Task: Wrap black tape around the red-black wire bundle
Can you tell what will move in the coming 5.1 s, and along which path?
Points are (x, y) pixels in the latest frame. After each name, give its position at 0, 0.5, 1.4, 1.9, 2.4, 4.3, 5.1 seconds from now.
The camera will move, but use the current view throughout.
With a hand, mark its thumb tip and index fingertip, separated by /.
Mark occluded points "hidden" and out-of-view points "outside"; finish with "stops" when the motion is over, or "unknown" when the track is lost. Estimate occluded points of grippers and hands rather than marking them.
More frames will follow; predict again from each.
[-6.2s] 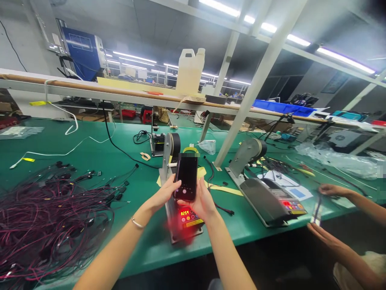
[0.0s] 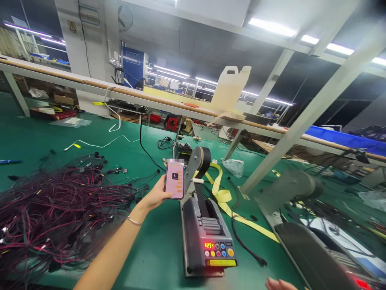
smartphone: (175, 179) (175, 179) (170, 178) (171, 182) (169, 181) (166, 183) (166, 183)
left hand: (177, 196)/(175, 175) (176, 195)/(175, 175) (174, 189)/(169, 176) (172, 183)/(170, 179) (170, 180)/(167, 178) (176, 228)/(171, 212) (172, 225)/(171, 215)

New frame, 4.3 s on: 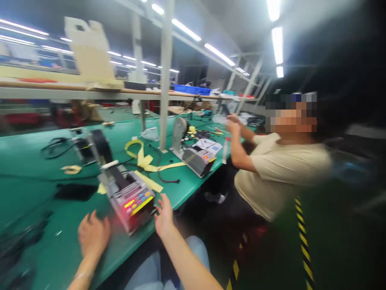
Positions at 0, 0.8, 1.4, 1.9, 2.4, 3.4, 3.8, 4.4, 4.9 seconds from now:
strip of black tape: hidden (161, 245) (195, 265) (193, 249) (171, 250) (180, 219) (182, 226) (205, 241) (225, 253)
left hand: (104, 219)/(94, 212) (102, 220)/(97, 214) (102, 220)/(100, 214) (170, 270)/(174, 243) (188, 284)/(190, 274) (168, 208)/(173, 207) (154, 210)/(161, 205) (169, 217)/(178, 213) (191, 228)/(196, 223)
right hand: (158, 195)/(151, 197) (167, 245)/(167, 238) (204, 252)/(193, 237) (218, 233)/(198, 221) (203, 240)/(182, 238) (195, 230)/(182, 235) (204, 238)/(202, 233) (234, 263)/(229, 247) (257, 283)/(259, 278)

